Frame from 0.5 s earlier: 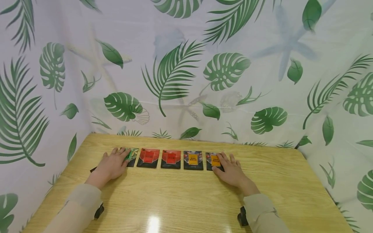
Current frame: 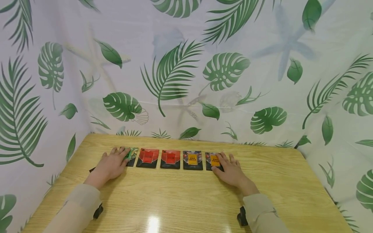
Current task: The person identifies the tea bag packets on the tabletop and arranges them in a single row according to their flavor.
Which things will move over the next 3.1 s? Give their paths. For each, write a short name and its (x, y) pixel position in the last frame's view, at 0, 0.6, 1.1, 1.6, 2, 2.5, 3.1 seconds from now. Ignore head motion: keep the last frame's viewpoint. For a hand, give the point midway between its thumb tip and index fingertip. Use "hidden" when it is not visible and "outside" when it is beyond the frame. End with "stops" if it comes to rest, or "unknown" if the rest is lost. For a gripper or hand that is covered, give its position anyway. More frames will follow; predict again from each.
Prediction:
green tea bag packet: hidden (108, 169) (105, 171) (103, 172) (100, 170) (98, 165) (105, 156)
left hand: (140, 150) (125, 159) (116, 166) (117, 165) (115, 164) (115, 160) (121, 152)

